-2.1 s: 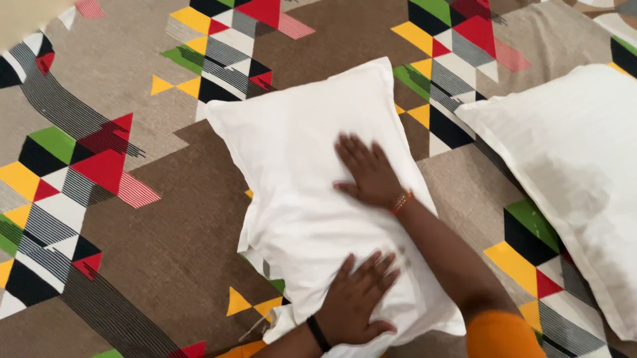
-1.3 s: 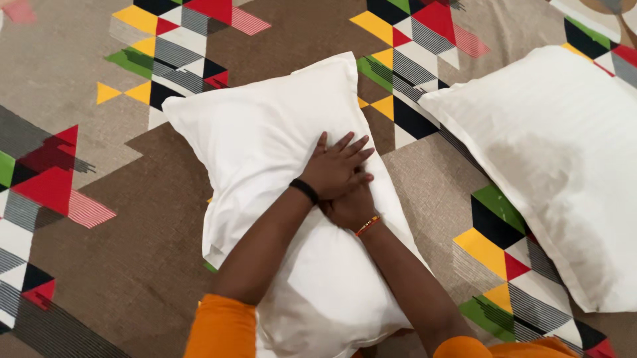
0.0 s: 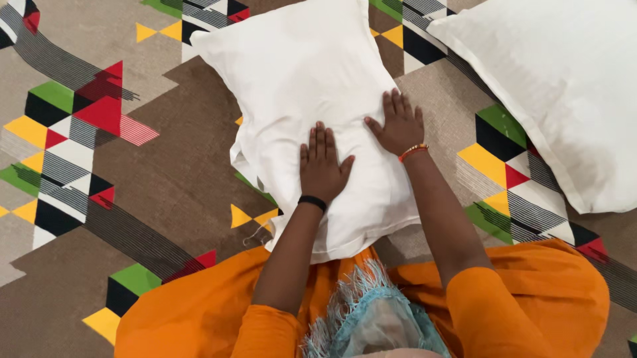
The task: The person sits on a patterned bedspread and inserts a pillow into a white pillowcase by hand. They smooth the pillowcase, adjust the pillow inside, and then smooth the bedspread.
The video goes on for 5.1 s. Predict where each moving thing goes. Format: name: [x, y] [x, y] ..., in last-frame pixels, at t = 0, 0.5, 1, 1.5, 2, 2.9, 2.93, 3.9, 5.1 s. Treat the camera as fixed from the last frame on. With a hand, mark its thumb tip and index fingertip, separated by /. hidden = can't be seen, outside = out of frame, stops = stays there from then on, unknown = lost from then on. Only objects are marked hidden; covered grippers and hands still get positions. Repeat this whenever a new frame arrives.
white pillow in a loose pillowcase: [317, 124] [317, 124] [317, 124] [317, 124] [317, 124] [317, 124] [317, 124] [333, 136] [616, 107]
left hand: [351, 157]/[325, 129] [346, 162]/[324, 134] [347, 160]/[331, 141] [348, 154]/[326, 128] [347, 155]/[326, 130] [396, 194]/[360, 157] [394, 194]/[360, 157] [318, 185]/[294, 176] [532, 217]/[537, 169]
right hand: [363, 122]/[384, 92] [331, 147]/[331, 111] [294, 148]/[289, 109] [353, 71]/[380, 46] [318, 112]/[324, 74] [366, 166]/[365, 139] [367, 166]/[367, 138] [418, 154]/[415, 153] outside

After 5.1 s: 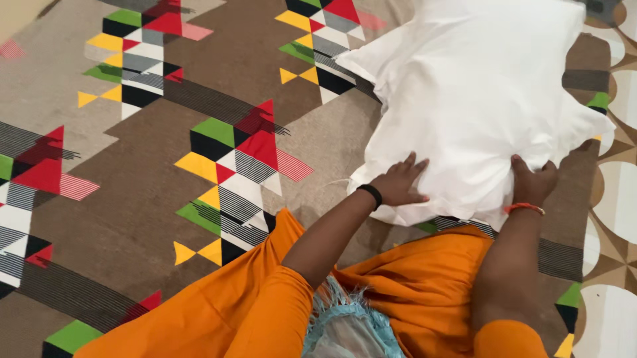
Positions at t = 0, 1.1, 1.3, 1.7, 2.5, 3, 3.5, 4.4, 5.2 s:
white pillow in a loose pillowcase: [478, 104] [479, 110] [467, 117] stops
left hand: [428, 199]/[426, 159] [331, 195]/[330, 162] [324, 184]/[322, 153] [309, 209]/[305, 181] [290, 174]/[283, 146] [295, 167]/[290, 139] [273, 131]/[268, 112] [262, 140]/[269, 123] [264, 116]/[266, 104]
right hand: [514, 155]/[535, 157] [393, 158]/[393, 150] [365, 177]/[363, 159] [362, 206]/[355, 184] [307, 205]/[301, 173] [296, 171]/[297, 142] [283, 128]/[289, 104] [276, 121]/[277, 101] [290, 104]/[289, 87]

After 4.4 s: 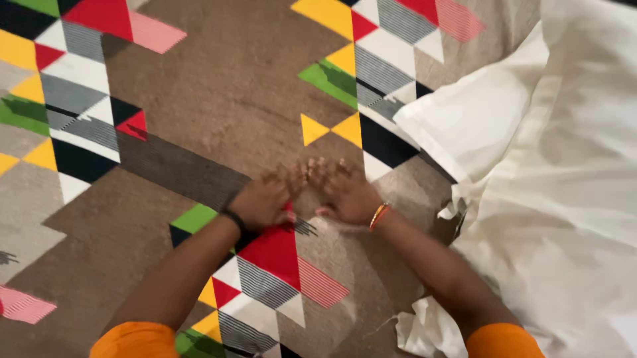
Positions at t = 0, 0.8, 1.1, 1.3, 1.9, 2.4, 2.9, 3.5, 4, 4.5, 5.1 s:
brown geometric patterned bedspread: [249, 174] [249, 174] [249, 174] [249, 174] [249, 174] [249, 174] [261, 139] [261, 154] [267, 157] [277, 165] [281, 159]
left hand: [288, 209]/[295, 173] [283, 151]/[283, 125] [283, 152]/[283, 126] [283, 150]/[285, 126] [282, 158]/[285, 135] [276, 127]/[256, 106] [253, 52]/[235, 24] [238, 77]/[234, 57] [236, 46]/[224, 23] [233, 31]/[227, 9] [234, 47]/[227, 24]
right hand: [316, 205]/[315, 161] [325, 139]/[323, 105] [327, 136]/[324, 105] [326, 132]/[323, 101] [323, 135]/[319, 106] [295, 123]/[296, 92] [267, 50]/[274, 16] [247, 88]/[242, 66] [236, 50]/[234, 22] [239, 36]/[231, 13] [238, 45]/[228, 22]

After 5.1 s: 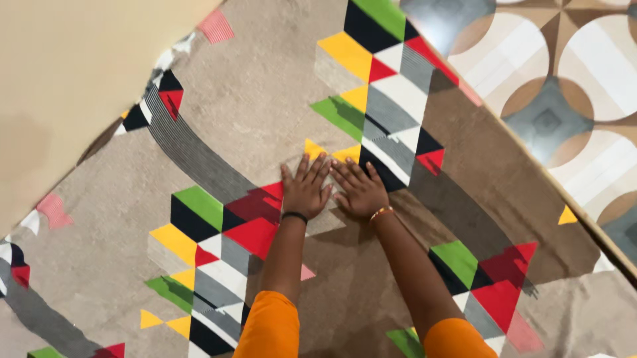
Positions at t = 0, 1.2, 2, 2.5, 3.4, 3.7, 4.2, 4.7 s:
brown geometric patterned bedspread: [333, 249] [329, 195] [329, 195] [323, 211] [319, 170] [322, 170] [321, 165] [325, 159]
left hand: [330, 185]/[329, 161] [333, 201]/[333, 175] [306, 263]/[294, 240] [297, 189]/[289, 164] [274, 80]/[259, 52] [259, 141]/[230, 125] [260, 128]/[234, 111] [260, 130]/[235, 112]
right hand: [336, 193]/[333, 168] [342, 204]/[342, 178] [339, 284]/[327, 258] [316, 187]/[309, 157] [277, 70]/[268, 38] [290, 69]/[285, 36] [262, 71]/[256, 36] [270, 18]/[272, 15]

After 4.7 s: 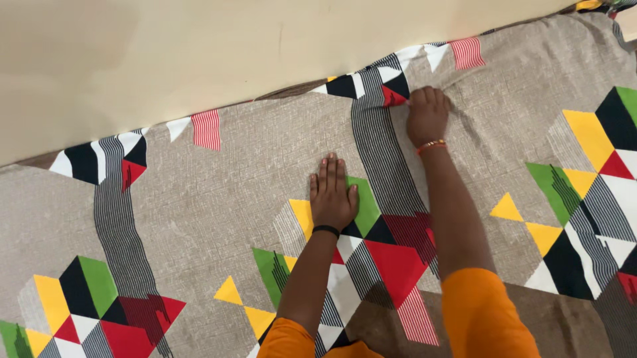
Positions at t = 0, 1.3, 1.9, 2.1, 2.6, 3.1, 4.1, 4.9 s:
brown geometric patterned bedspread: [368, 224] [381, 250] [378, 254] [379, 254] [373, 256] [377, 258] [367, 246] [389, 309]
left hand: [353, 185]/[339, 160] [359, 204]/[347, 177] [360, 203]/[348, 176] [358, 204]/[346, 176] [370, 217]/[354, 185] [366, 213]/[353, 184] [341, 214]/[325, 186] [336, 337]/[326, 306]
right hand: [411, 98]/[414, 97] [419, 87]/[427, 64] [316, 111]/[335, 101] [311, 112]/[337, 104] [273, 128]/[290, 107] [341, 122]/[350, 109] [370, 146]/[386, 116] [407, 272]/[430, 237]

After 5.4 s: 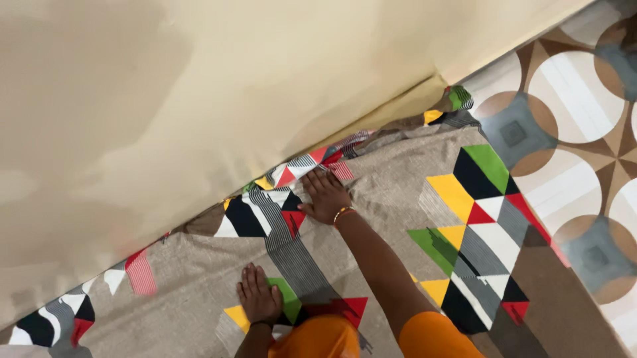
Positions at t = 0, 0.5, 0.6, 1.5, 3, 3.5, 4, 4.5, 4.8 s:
brown geometric patterned bedspread: [378, 268] [345, 302] [347, 301] [307, 261] [351, 262] [359, 255] [368, 233] [362, 222] [372, 228]
left hand: [276, 281]/[257, 260] [256, 306]/[244, 287] [241, 283]/[239, 266] [238, 181]/[231, 159] [282, 193]/[279, 175] [324, 179]/[312, 148] [321, 169]/[316, 139] [332, 148]/[310, 119] [350, 132]/[326, 125]
right hand: [299, 204]/[305, 173] [281, 208]/[289, 174] [281, 200]/[292, 168] [231, 172]/[232, 156] [313, 154]/[315, 147] [334, 138]/[332, 123] [344, 102]/[350, 92] [320, 113]/[327, 107] [335, 114]/[338, 109]

